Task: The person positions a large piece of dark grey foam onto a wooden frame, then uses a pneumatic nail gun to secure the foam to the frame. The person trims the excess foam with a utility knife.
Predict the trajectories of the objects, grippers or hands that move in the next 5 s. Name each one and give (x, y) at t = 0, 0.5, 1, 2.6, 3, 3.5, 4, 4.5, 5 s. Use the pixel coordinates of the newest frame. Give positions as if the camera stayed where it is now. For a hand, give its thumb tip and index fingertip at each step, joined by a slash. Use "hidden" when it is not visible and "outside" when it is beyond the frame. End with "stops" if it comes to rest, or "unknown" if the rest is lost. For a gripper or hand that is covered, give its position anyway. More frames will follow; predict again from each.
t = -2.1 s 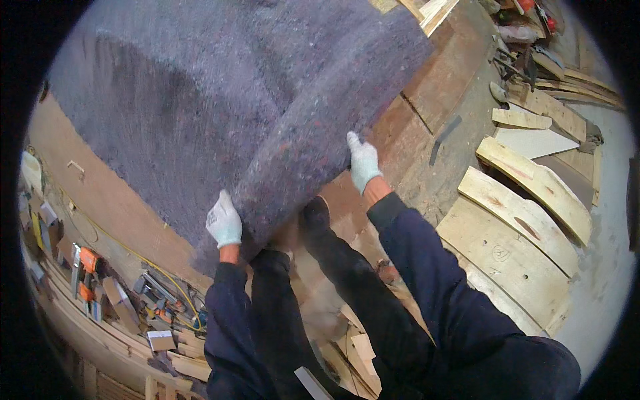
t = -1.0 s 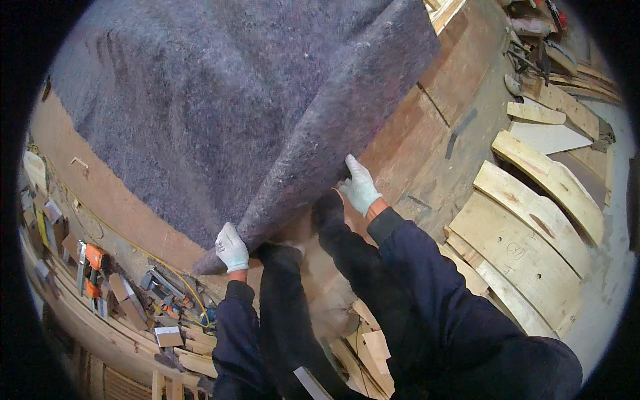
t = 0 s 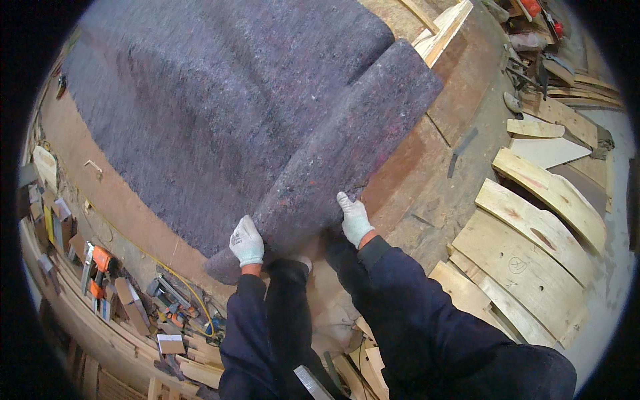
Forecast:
dark grey foam felt sheet: (245, 120) (251, 124) (134, 14) stops
left hand: (247, 220)/(247, 219) (256, 212)/(254, 211) (243, 316)/(242, 311) (29, 237)/(34, 238) unknown
right hand: (339, 193)/(337, 201) (347, 194)/(347, 195) (384, 243)/(388, 249) (63, 130)/(65, 137) unknown

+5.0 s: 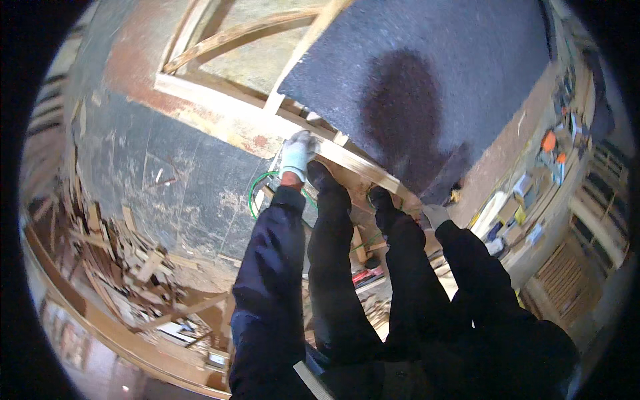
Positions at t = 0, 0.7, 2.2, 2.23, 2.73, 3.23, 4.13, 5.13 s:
dark grey foam felt sheet: (430, 80) (430, 80) (384, 96) (387, 97) (399, 87) (401, 87) (420, 80) (405, 108)
left hand: (306, 134)/(311, 131) (323, 159)/(320, 151) (292, 92)/(295, 93) (287, 88)/(292, 90) (288, 68)/(297, 66) (302, 82)/(305, 81) (312, 90)/(310, 98) (328, 143)/(318, 141)
right hand: (424, 205)/(421, 212) (414, 213)/(408, 218) (415, 190)/(414, 183) (416, 191)/(416, 184) (430, 184)/(423, 176) (450, 194)/(452, 190) (443, 188)/(442, 181) (437, 209)/(444, 205)

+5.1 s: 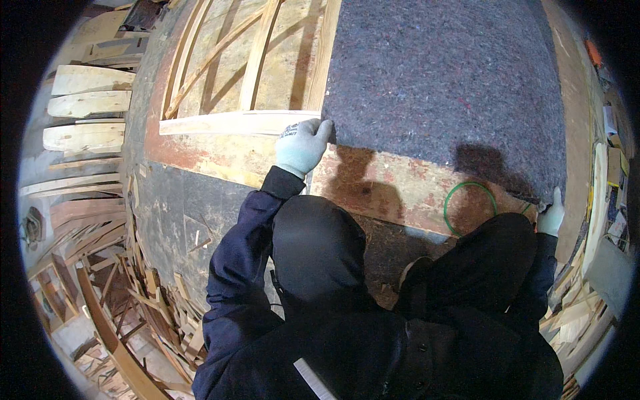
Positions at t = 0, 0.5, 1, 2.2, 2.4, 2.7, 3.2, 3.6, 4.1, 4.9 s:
dark grey foam felt sheet: (445, 85) (444, 87) (454, 78) (455, 92) (454, 94) (453, 98) (461, 47) (460, 83) (453, 96) (443, 106)
left hand: (329, 121)/(321, 131) (332, 119)/(317, 126) (328, 113)/(314, 97) (327, 64)/(323, 68) (327, 63)/(322, 66) (328, 63)/(325, 68) (318, 11)/(308, 18) (319, 58)/(319, 63) (315, 56)/(313, 62) (330, 63)/(328, 68)
right hand: (546, 197)/(552, 187) (544, 198)/(555, 186) (552, 190)/(545, 180) (550, 177)/(563, 168) (548, 171)/(552, 167) (536, 180)/(528, 171) (568, 133)/(571, 121) (548, 164)/(546, 156) (551, 175)/(550, 165) (547, 170)/(547, 165)

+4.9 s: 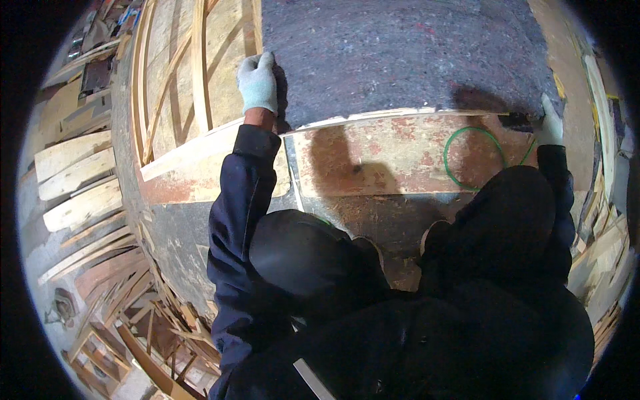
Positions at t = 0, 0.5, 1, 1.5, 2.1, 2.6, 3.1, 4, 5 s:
dark grey foam felt sheet: (405, 55) (406, 53) (410, 52) (404, 47) (402, 31) (408, 22) (409, 10) (403, 38) (405, 37)
left hand: (269, 54)/(271, 60) (274, 51)/(275, 57) (269, 48)/(262, 48) (335, 131)/(341, 99) (345, 131)/(347, 95) (348, 127)/(351, 95) (350, 122)/(352, 95) (335, 129)/(341, 95) (329, 124)/(334, 96)
right hand: (544, 94)/(542, 88) (542, 105)/(549, 95) (543, 101)/(546, 97) (546, 105)/(543, 103) (555, 103)/(549, 102) (559, 99)/(554, 97) (566, 96)/(559, 94) (549, 104)/(546, 105) (557, 137)/(558, 139)

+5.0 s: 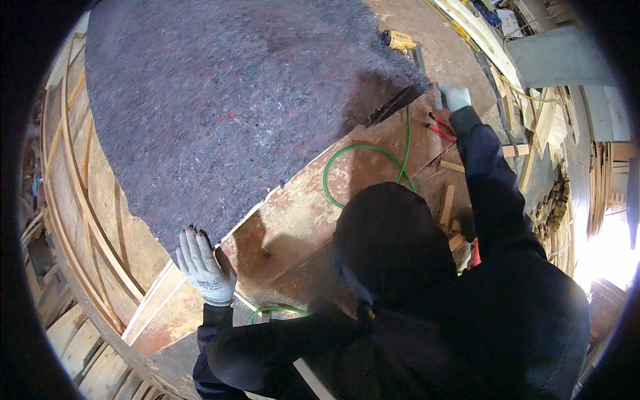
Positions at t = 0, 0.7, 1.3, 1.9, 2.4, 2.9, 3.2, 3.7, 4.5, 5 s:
yellow pneumatic nail gun: (402, 43) (402, 44) (464, 43) (367, 104) (304, 161) (208, 243) (183, 270) (158, 301) (352, 151) (563, 257)
green air hose: (330, 172) (330, 172) (478, 187) (487, 219) (482, 221) (452, 223) (433, 214) (442, 235) (497, 221) (473, 276)
left hand: (214, 249)/(198, 232) (214, 252)/(199, 231) (218, 252)/(203, 228) (216, 249)/(201, 229) (219, 250)/(202, 226) (213, 269)/(194, 251) (215, 272)/(192, 254) (153, 272)/(139, 264) (158, 273)/(154, 263) (229, 321)/(228, 310)
right hand: (431, 88)/(434, 89) (399, 57)/(407, 58) (469, 60)/(473, 61) (411, 127)/(392, 107) (370, 157)/(365, 144) (285, 201)/(292, 192) (250, 228)/(250, 215) (204, 265)/(211, 243) (412, 168)/(414, 142) (560, 271)/(552, 246)

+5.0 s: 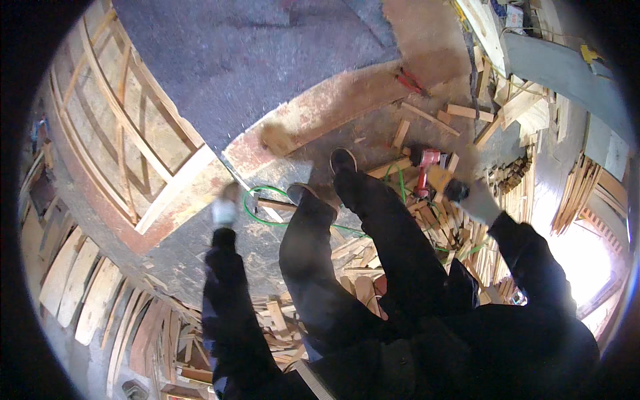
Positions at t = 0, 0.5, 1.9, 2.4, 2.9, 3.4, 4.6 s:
yellow pneumatic nail gun: (447, 184) (504, 189) hidden hidden hidden hidden hidden
green air hose: (400, 185) (252, 202) hidden hidden hidden hidden hidden
left hand: (235, 191)/(234, 184) (305, 231)/(305, 229) (539, 219)/(514, 241) outside unknown
right hand: (455, 200)/(455, 182) (496, 214)/(503, 213) unknown

